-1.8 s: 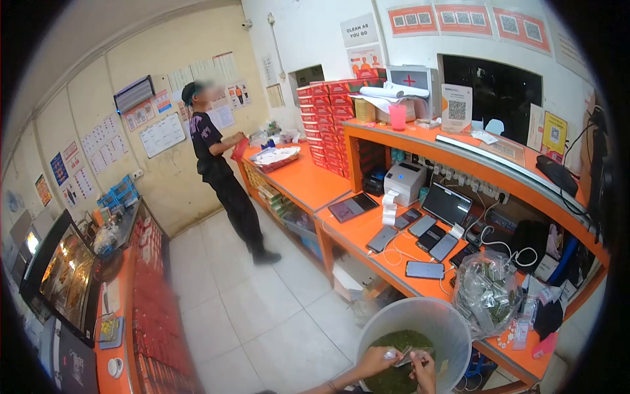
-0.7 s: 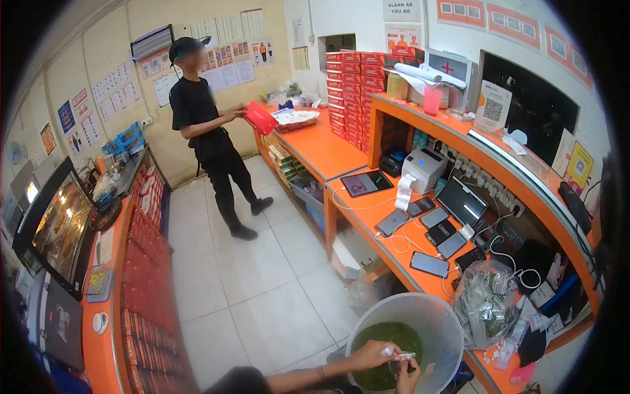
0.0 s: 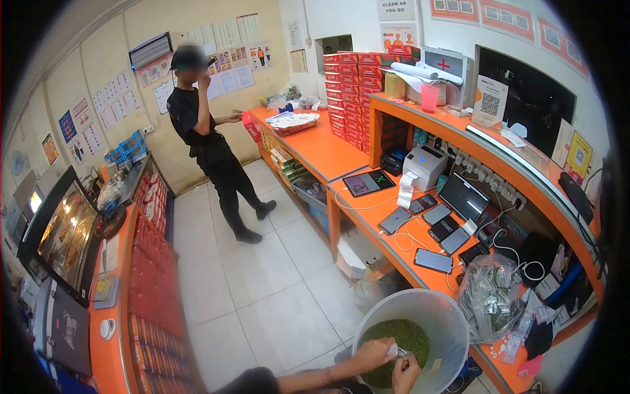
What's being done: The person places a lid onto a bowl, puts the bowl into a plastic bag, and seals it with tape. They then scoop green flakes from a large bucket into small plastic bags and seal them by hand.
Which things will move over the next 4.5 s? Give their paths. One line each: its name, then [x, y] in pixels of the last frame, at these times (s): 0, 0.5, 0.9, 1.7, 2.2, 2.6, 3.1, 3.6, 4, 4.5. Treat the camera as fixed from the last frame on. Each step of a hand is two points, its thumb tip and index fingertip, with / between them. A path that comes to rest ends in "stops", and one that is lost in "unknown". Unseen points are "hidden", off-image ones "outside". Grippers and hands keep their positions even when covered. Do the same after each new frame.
dark metal spoon: [405, 363] [409, 357] [418, 362] [416, 360] [409, 367] [402, 369] [405, 369] [417, 337] [424, 315] [415, 325]
small clear plastic bag: [401, 353] [402, 345] [400, 359] [401, 355] [354, 288] [149, 325] [138, 239] [401, 343] [386, 322] [385, 322]
bunch of small empty plastic bags: [391, 351] [393, 350] [389, 362] [393, 356] [346, 297] [165, 333] [274, 337] [389, 346] [376, 326] [375, 328]
left hand: [392, 352]/[388, 341] [402, 353]/[398, 345] [399, 365]/[409, 350] [404, 366]/[411, 345] [364, 296]/[363, 254] outside/[66, 350] outside/[128, 345] [402, 354]/[409, 330] [395, 329]/[385, 304] [393, 331]/[383, 304]
right hand: [399, 357]/[402, 357] [402, 356]/[409, 346] [409, 352]/[415, 343] [408, 354]/[415, 345] [420, 360]/[419, 356] [408, 359]/[408, 356] [409, 363]/[408, 359] [429, 344]/[430, 343] [441, 301]/[429, 310] [379, 327]/[379, 328]

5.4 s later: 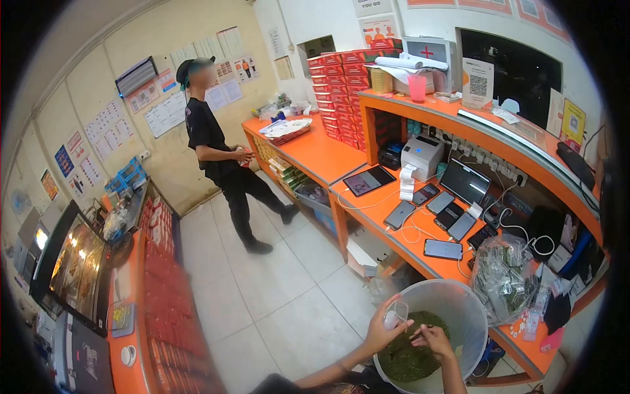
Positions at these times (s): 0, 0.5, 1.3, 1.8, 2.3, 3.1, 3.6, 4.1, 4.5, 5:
dark metal spoon: [416, 335] [458, 338] [455, 334] [455, 329] [451, 338] [436, 346] [436, 346] [436, 346] [436, 346] [452, 343]
small clear plastic bag: [400, 310] [408, 302] [437, 317] [433, 320] [426, 342] [422, 341] [421, 344] [419, 347] [418, 350] [434, 340]
bunch of small empty plastic bags: [391, 319] [398, 308] [428, 321] [424, 324] [417, 343] [411, 341] [409, 343] [407, 345] [409, 349] [422, 329]
left hand: [409, 320]/[396, 293] [418, 315]/[410, 289] [439, 329]/[439, 296] [434, 331]/[436, 299] [426, 349]/[435, 317] [424, 343]/[424, 340] unknown
right hand: [423, 323]/[415, 333] [486, 340]/[475, 338] [461, 351]/[459, 345] [442, 358]/[449, 350] [432, 355]/[432, 347] [433, 345]/[439, 342] unknown

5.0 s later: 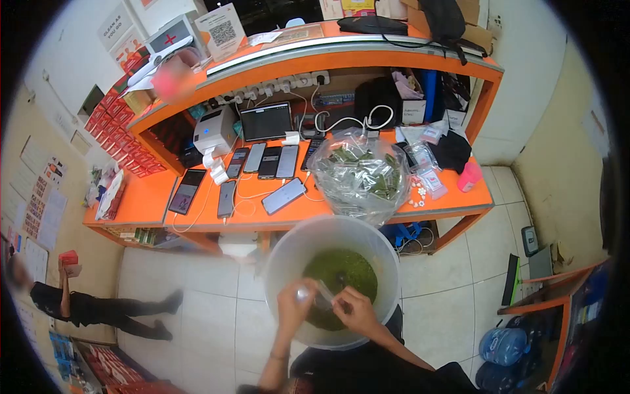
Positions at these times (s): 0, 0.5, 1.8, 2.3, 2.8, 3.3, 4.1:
dark metal spoon: [343, 283] [376, 275] [358, 286] [345, 301] [344, 305] [346, 306] [340, 304]
bunch of small empty plastic bags: [302, 294] [327, 163] [298, 301] [316, 311] [323, 311] [318, 318] [307, 310]
small clear plastic bag: hidden hidden [327, 291] [320, 294] [332, 304] [330, 311] [321, 304]
left hand: [313, 284]/[311, 280] [344, 149]/[337, 145] [312, 296]/[307, 289] [323, 307]/[321, 299] [326, 306]/[320, 303] [327, 315]/[328, 307] [312, 304]/[304, 299]
right hand: [335, 303]/[336, 300] [370, 270]/[371, 275] [341, 285]/[340, 284] [326, 299]/[329, 301] [331, 301]/[332, 299] [333, 306]/[332, 307] [329, 300]/[331, 288]

